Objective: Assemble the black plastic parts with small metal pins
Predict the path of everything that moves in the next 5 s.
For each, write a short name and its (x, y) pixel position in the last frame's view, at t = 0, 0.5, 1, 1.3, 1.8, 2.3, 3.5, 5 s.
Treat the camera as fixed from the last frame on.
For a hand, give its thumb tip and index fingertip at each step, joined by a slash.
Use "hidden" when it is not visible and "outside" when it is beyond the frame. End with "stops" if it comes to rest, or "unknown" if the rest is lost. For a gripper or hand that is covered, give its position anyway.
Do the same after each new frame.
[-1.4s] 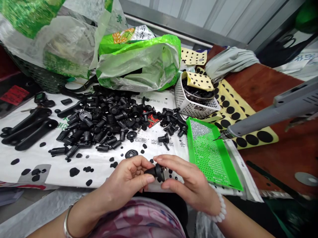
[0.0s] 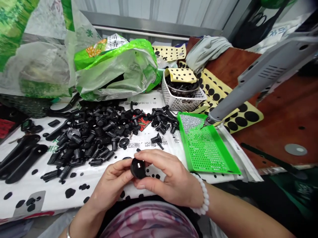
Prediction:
black plastic disc-and-stem assembly with metal pin: (138, 169) (141, 169) (143, 169) (142, 169) (141, 170) (143, 170) (147, 180) (147, 171)
left hand: (134, 172)/(136, 163) (135, 171)/(138, 162) (137, 173)/(138, 163) (135, 173)/(135, 163) (135, 174)/(136, 167) (139, 175)/(141, 169) (142, 182)/(144, 178) (145, 175)/(146, 170)
right hand: (137, 184)/(134, 162) (142, 185)/(138, 160) (136, 185)/(142, 163) (135, 183)/(143, 162) (146, 177)/(140, 160) (151, 171)/(147, 170) (157, 184)/(150, 182) (157, 171)/(153, 171)

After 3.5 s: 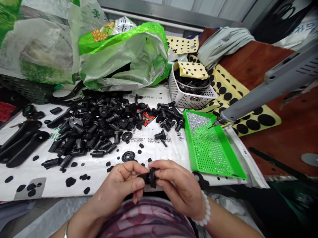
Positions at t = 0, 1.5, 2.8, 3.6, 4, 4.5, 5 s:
black plastic disc-and-stem assembly with metal pin: (150, 177) (150, 168) (147, 168) (150, 162) stops
left hand: (145, 179)/(147, 174) (148, 171)/(148, 166) (140, 167)/(144, 166) (144, 166)/(147, 156) (147, 170)/(147, 166) (142, 165)/(145, 159) (138, 170)/(143, 150)
right hand: (161, 182)/(154, 180) (161, 169)/(158, 168) (157, 170)/(154, 171) (158, 162)/(157, 163) (157, 163)/(156, 164) (152, 170)/(147, 157) (151, 169)/(147, 165)

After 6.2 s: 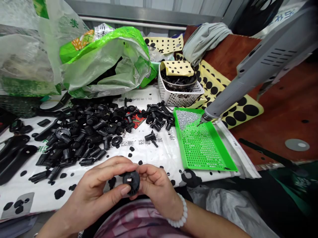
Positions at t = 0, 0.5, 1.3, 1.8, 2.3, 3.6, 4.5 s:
black plastic disc-and-stem assembly with metal pin: (131, 182) (128, 183) (131, 173) (131, 169) (134, 170) (131, 159) (125, 160)
left hand: (125, 184)/(135, 169) (124, 185)/(137, 169) (120, 172)/(128, 163) (122, 170)/(128, 157) (129, 182)/(139, 167) (125, 160)/(127, 148) (121, 168)/(121, 148)
right hand: (135, 186)/(132, 176) (133, 184)/(130, 174) (137, 181)/(134, 168) (135, 176)/(131, 170) (139, 180)/(135, 170) (131, 166)/(134, 167) (129, 164)/(129, 170)

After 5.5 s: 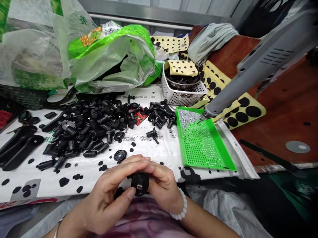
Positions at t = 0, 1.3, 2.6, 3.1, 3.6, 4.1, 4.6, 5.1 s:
black plastic disc-and-stem assembly with metal pin: (140, 183) hidden (135, 137) stops
round black plastic disc: (119, 136) (119, 136) (118, 138) (121, 141) (120, 148) (114, 148) (122, 152) (126, 160)
small flat metal pin: hidden hidden (129, 118) (132, 136) (131, 145) (123, 154) (124, 156) (126, 163)
left hand: (132, 185)/(144, 163) (105, 164)/(113, 157) (118, 140)/(119, 133) (122, 145)/(122, 136) (122, 151)/(124, 140) (114, 138)/(124, 147) (123, 143)/(130, 148) (129, 149)/(130, 163)
right hand: (140, 182)/(133, 174) (126, 132)/(128, 134) (132, 121)/(134, 124) (140, 140)/(141, 139) (138, 145)/(138, 146) (132, 158)/(131, 159) (132, 161)/(127, 162) (134, 167)/(131, 171)

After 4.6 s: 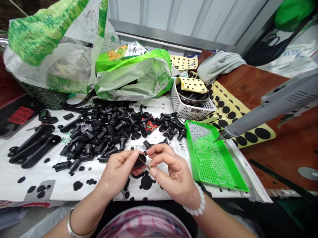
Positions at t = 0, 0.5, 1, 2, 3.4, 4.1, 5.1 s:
round black plastic disc: (140, 161) (143, 169) (149, 168) (153, 175) (155, 180) (150, 180) (147, 182)
small flat metal pin: (146, 165) (147, 173) (152, 169) (155, 175) (158, 178) (152, 177) (150, 183)
left hand: (142, 151)/(145, 157) (148, 158)/(146, 172) (149, 166)/(152, 164) (152, 171)/(154, 175) (149, 192)/(155, 173) (140, 179)/(149, 179) (146, 175)/(153, 184)
right hand: (152, 170)/(150, 172) (155, 178)/(153, 181) (156, 170)/(155, 173) (159, 175)/(155, 173) (163, 180)/(159, 180) (147, 194)/(147, 170) (153, 186)/(145, 180)

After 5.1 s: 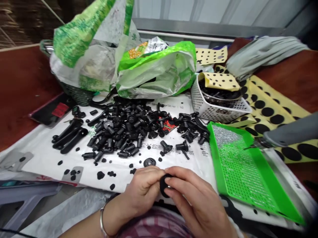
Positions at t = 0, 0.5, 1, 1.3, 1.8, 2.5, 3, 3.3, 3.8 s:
round black plastic disc: (165, 185) (188, 174) (179, 176) (174, 169) (173, 177) (171, 178) (169, 180) (174, 186) (170, 178)
small flat metal pin: (168, 187) hidden hidden hidden hidden hidden hidden hidden (176, 180)
black plastic cylinder sleeve: (134, 151) (134, 151) (139, 153) (150, 161) (158, 173) (163, 175) (163, 177) (167, 183) (163, 178)
left hand: (163, 177)/(171, 187) (130, 155)/(132, 149) (137, 156)/(138, 149) (152, 162)/(152, 155) (158, 172)/(161, 169) (158, 175)/(168, 170) (160, 179)/(168, 171) (162, 186)/(172, 181) (159, 180)/(166, 170)
right hand: (173, 191)/(165, 183) (192, 175)/(191, 172) (185, 176)/(183, 173) (180, 172)/(179, 168) (178, 180)/(177, 173) (177, 187)/(170, 170) (174, 184)/(166, 170) (181, 191)/(170, 176) (170, 192)/(171, 174)

